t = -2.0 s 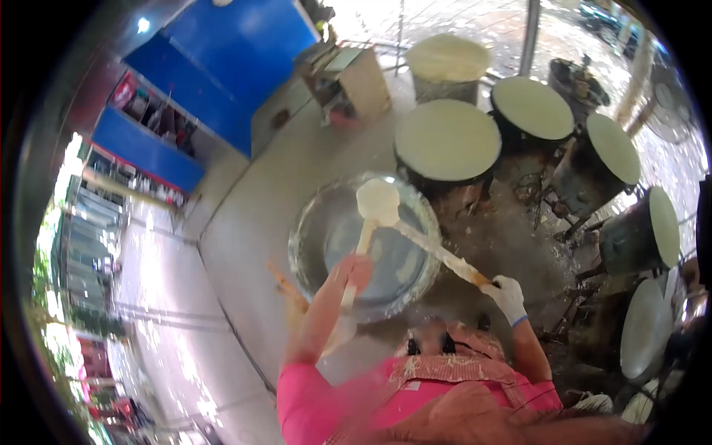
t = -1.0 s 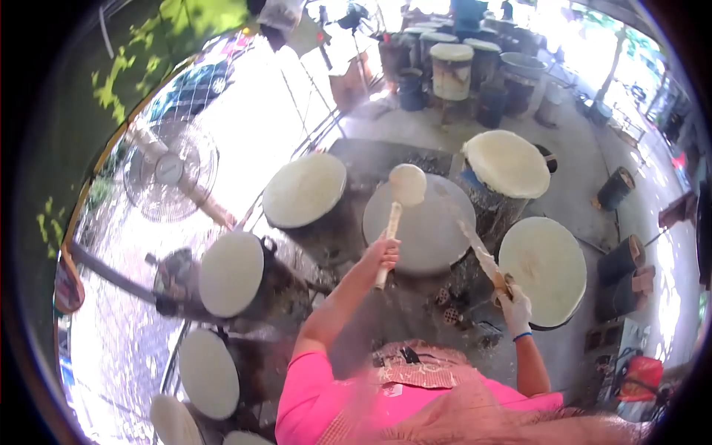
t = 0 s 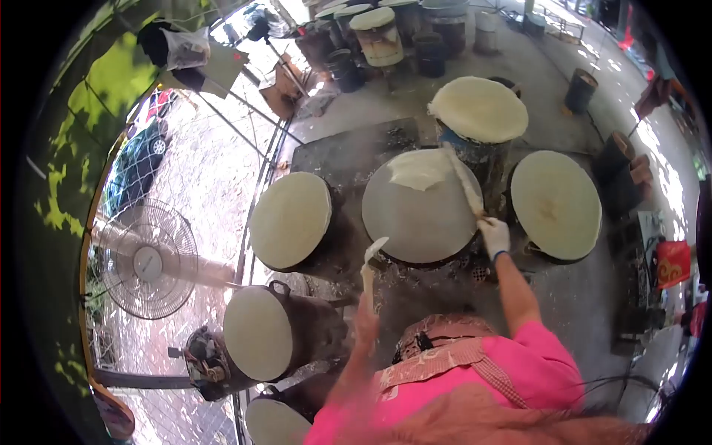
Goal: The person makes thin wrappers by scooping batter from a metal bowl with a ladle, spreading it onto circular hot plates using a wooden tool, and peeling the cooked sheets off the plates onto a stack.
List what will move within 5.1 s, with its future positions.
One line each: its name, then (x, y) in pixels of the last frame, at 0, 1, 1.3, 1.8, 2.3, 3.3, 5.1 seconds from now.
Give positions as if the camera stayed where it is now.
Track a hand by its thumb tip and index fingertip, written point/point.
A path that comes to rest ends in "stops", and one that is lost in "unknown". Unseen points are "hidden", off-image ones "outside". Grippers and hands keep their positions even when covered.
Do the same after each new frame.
metal ladle with wooden handle: (368, 274) (377, 291) (382, 316) (381, 335) (378, 347) (352, 355) (403, 324)
long flat wooden spreader: (466, 185) (470, 177) (433, 195) (440, 172) (398, 183) (457, 241) (478, 190)
left hand: (374, 312)/(363, 289) (391, 331)/(377, 314) (402, 345)/(385, 331) (408, 360)/(389, 350) (411, 370)/(390, 363) (376, 389)/(357, 373) (413, 358)/(412, 364)
right hand: (474, 219)/(473, 220) (478, 193)/(478, 197) (474, 197)/(474, 199) (457, 178)/(457, 180) (442, 176)/(443, 178) (492, 284)/(490, 282) (495, 214)/(493, 215)

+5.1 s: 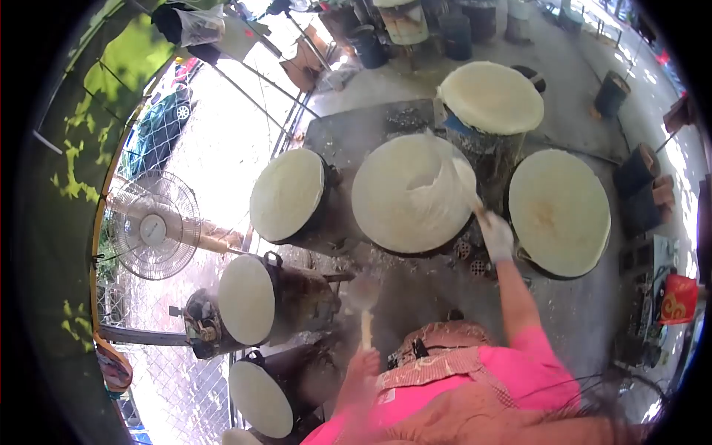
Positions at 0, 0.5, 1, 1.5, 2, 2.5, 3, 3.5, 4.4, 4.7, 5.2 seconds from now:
metal ladle with wooden handle: (366, 315) (350, 308) (334, 302) (357, 233) (370, 276) (415, 313) (445, 319) (437, 320) (421, 328) (434, 326) (490, 323)
long flat wooden spreader: (467, 187) (467, 180) (449, 198) (481, 216) (438, 269) (572, 228) (612, 191) (609, 193) (545, 276) (614, 294) (632, 251)
right hand: (482, 216)/(482, 216) (469, 222)/(468, 225) (464, 217)/(470, 218) (486, 251)/(493, 253) (451, 297)/(456, 284) (568, 272)/(572, 273) (600, 240)/(605, 243) (587, 252)/(603, 245) (557, 309)/(564, 298) (605, 343)/(609, 335) (639, 287)/(638, 281)

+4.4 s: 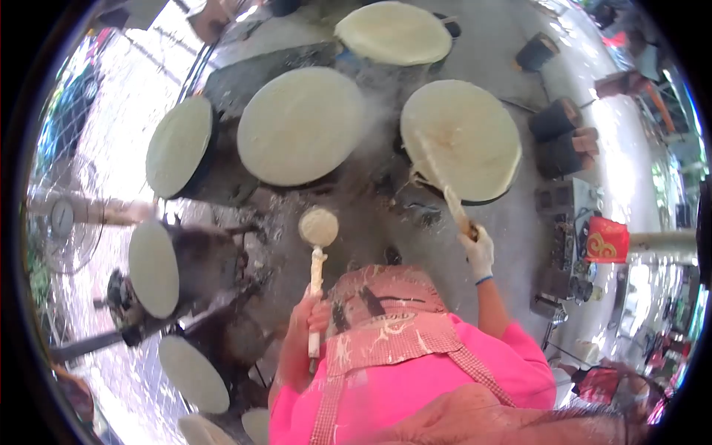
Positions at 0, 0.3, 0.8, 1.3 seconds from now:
metal ladle with wooden handle: (317, 258) (331, 255) (390, 245) (385, 249)
long flat wooden spreader: (451, 198) (533, 218) (549, 177) (550, 131)
left hand: (316, 290)/(321, 299) (324, 287)/(324, 292) (384, 283)/(386, 286) (382, 283)/(387, 301)
right hand: (467, 231)/(475, 221) (529, 267)/(533, 260) (561, 212)/(560, 208) (538, 163)/(535, 169)

